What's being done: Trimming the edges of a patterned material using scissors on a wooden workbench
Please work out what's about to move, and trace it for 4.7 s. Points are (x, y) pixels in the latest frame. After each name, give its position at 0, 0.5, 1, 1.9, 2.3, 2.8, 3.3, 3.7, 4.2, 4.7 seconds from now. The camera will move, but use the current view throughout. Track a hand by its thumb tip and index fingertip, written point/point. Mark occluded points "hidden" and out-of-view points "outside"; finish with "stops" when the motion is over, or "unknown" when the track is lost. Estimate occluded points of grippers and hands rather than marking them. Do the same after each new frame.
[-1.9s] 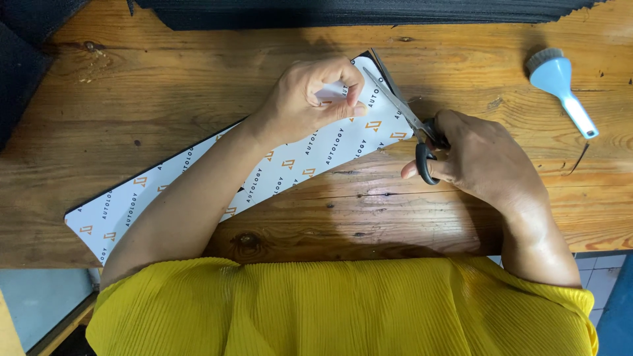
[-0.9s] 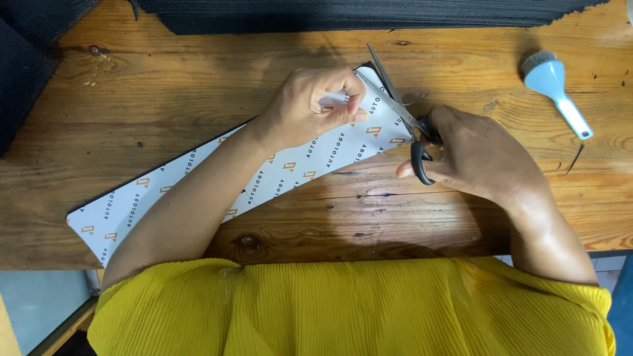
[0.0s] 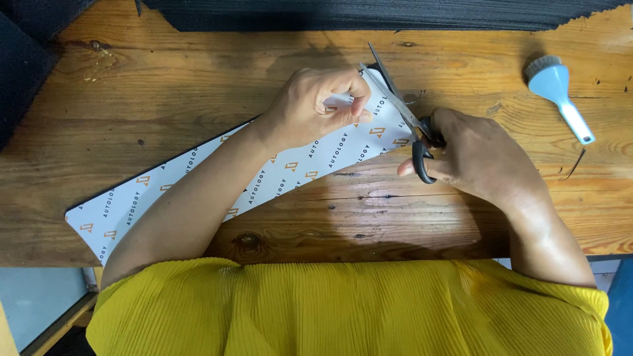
black-handled scissors: (412, 122) (411, 121) (410, 121) (410, 121) (409, 121) (412, 118) (501, 91) (480, 94) (435, 117) (447, 134)
left hand: (370, 115)/(353, 113) (371, 110)/(355, 113) (370, 116)/(353, 116) (365, 117)/(360, 125) (363, 119)/(362, 131) (369, 127)/(368, 134) (385, 128)/(374, 132) (385, 134)/(377, 93) (379, 136)/(397, 72) (384, 117)/(335, 107)
right hand: (400, 174)/(446, 150) (399, 169)/(443, 148) (397, 169)/(441, 151) (393, 173)/(432, 149) (393, 173)/(433, 145) (416, 154)/(429, 157) (450, 130)/(445, 123) (428, 130)/(429, 116) (401, 149)/(425, 148) (430, 171)/(423, 156)

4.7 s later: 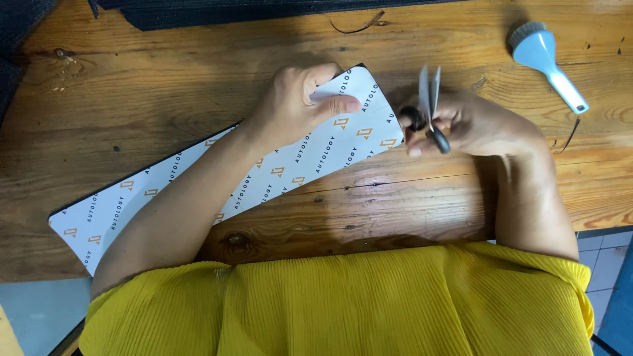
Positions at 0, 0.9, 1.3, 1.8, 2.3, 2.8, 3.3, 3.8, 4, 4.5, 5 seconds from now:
black-handled scissors: (429, 117) (420, 108) (426, 99) (437, 101) (415, 113) (405, 107) (402, 108) (402, 109) stops
white logo-patterned sheet with black backing: (233, 173) (233, 173) (232, 174) (226, 177) (222, 179) stops
left hand: (359, 104)/(308, 98) (361, 108)/(311, 102) (361, 109)/(316, 105) (362, 112)/(315, 107) (359, 113)/(326, 111) (359, 115)/(347, 106) (359, 114)/(331, 110) (360, 115)/(333, 110) stops
right hand: (414, 156)/(407, 141) (403, 146)/(403, 131) (403, 136)/(403, 122) (445, 152)/(462, 119) (448, 144)/(453, 132) (437, 140)/(448, 121) (419, 154)/(442, 113) (419, 156)/(441, 116) (416, 157)/(438, 120) (420, 155)/(437, 123) (425, 158)/(441, 122)

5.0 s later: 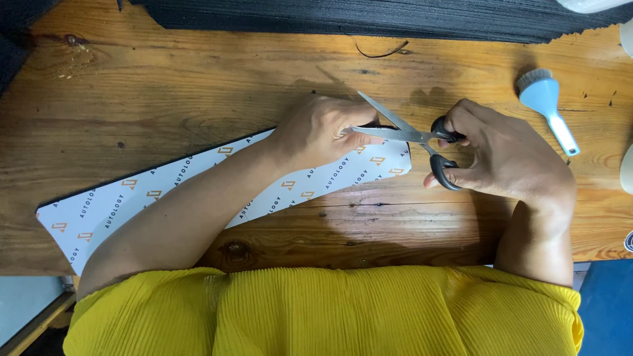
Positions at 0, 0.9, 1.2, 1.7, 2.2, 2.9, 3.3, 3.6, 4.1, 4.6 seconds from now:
black-handled scissors: (419, 137) (423, 134) (425, 135) (444, 124) (437, 116) (441, 129) (434, 138) (427, 138) (421, 134) (421, 134)
left hand: (379, 137)/(354, 133) (379, 136)/(360, 132) (379, 136)/(364, 133) (380, 136)/(351, 129) (379, 137)/(349, 128) (377, 118)/(375, 105) (377, 121)/(369, 124) (372, 123)/(382, 111) (377, 126)/(384, 118) (379, 125)/(386, 122)
right hand: (434, 184)/(453, 151) (433, 180)/(466, 151) (435, 174)/(471, 143) (464, 152)/(473, 136) (391, 134)/(421, 114) (439, 174)/(442, 147) (447, 188)/(460, 163) (451, 178)/(463, 159) (432, 181)/(458, 154) (431, 182)/(457, 156)

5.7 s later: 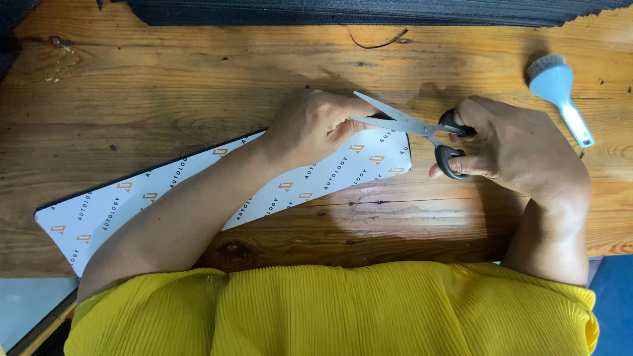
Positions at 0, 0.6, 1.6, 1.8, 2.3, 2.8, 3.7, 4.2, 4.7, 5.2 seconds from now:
black-handled scissors: (425, 130) (432, 126) (433, 129) (436, 127) (573, 87) (491, 107) (445, 111) (455, 113) (451, 137) (442, 139)
white logo-patterned sheet with black backing: (229, 186) (229, 186) (229, 185) (229, 184) (229, 186) (232, 188) (221, 187) (212, 186) stops
left hand: (365, 121)/(375, 117) (372, 121)/(378, 117) (355, 122)/(366, 123) (365, 123)/(354, 127) (381, 123)/(346, 130) (378, 125)/(348, 131) (384, 127)/(376, 122) (379, 135)/(367, 132) (380, 136)/(368, 130) (375, 131)/(371, 130)
right hand: (446, 165)/(466, 145) (450, 164)/(477, 138) (457, 161)/(475, 126) (455, 154)/(478, 125) (542, 162)/(521, 119) (417, 142)/(453, 115) (392, 131)/(426, 122) (455, 164)/(477, 130) (464, 183)/(491, 152) (470, 171)/(488, 144)

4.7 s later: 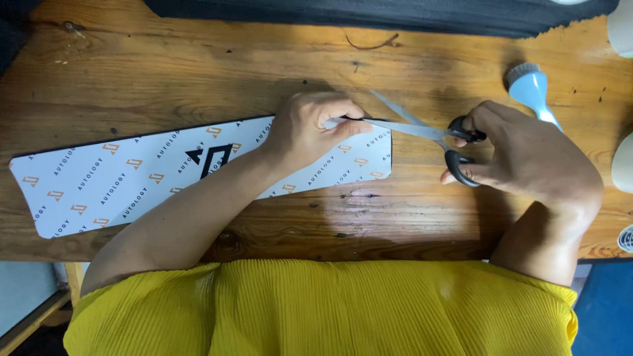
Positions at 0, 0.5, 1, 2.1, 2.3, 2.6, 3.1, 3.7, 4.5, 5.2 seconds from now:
black-handled scissors: (437, 134) (429, 138) (426, 139) (422, 140) (423, 140) (424, 139) (427, 138) (427, 137) (475, 92) (443, 109)
left hand: (371, 127)/(360, 123) (366, 123)/(363, 122) (370, 131)/(367, 125) (374, 139)/(365, 129) (374, 138)/(367, 129) (375, 139)/(369, 127) (374, 131)/(359, 131) (375, 134)/(361, 131) (372, 134)/(366, 130) (373, 136)/(381, 115)
right hand: (449, 177)/(473, 149) (454, 168)/(471, 143) (447, 170)/(464, 139) (438, 176)/(458, 146) (437, 175)/(460, 149) (440, 175)/(460, 144) (447, 167)/(455, 139) (442, 170)/(454, 134) (471, 131)/(471, 112) (463, 140)/(461, 132)

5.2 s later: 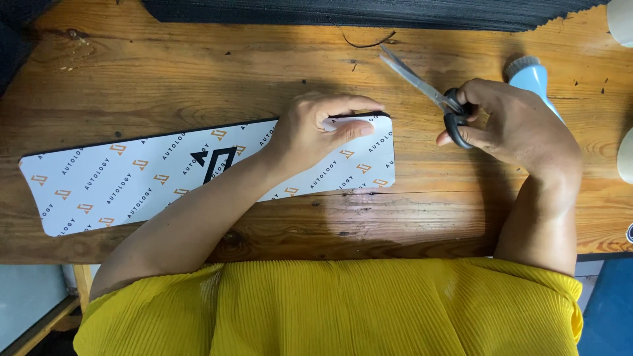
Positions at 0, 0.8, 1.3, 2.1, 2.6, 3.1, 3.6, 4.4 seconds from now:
black-handled scissors: (441, 102) (456, 96) (450, 91) (555, 142) (576, 130) (603, 86) (434, 111) (413, 110)
white logo-patterned sheet with black backing: (214, 169) (219, 167) (230, 168) (283, 194) (263, 218) (260, 196) (254, 180) (261, 180)
left hand: (370, 131)/(377, 109) (371, 115)/(360, 119) (367, 81)/(351, 85) (374, 76)/(358, 73) (345, 117)/(338, 114) (340, 78)/(331, 85) (318, 63)/(313, 65) (329, 70)/(324, 89)
right hand: (462, 132)/(460, 124) (472, 129)/(488, 101) (468, 118)/(490, 89) (450, 138)/(531, 122) (449, 130)/(532, 113) (469, 107)/(521, 88) (390, 144)/(422, 121) (384, 143)/(426, 123)

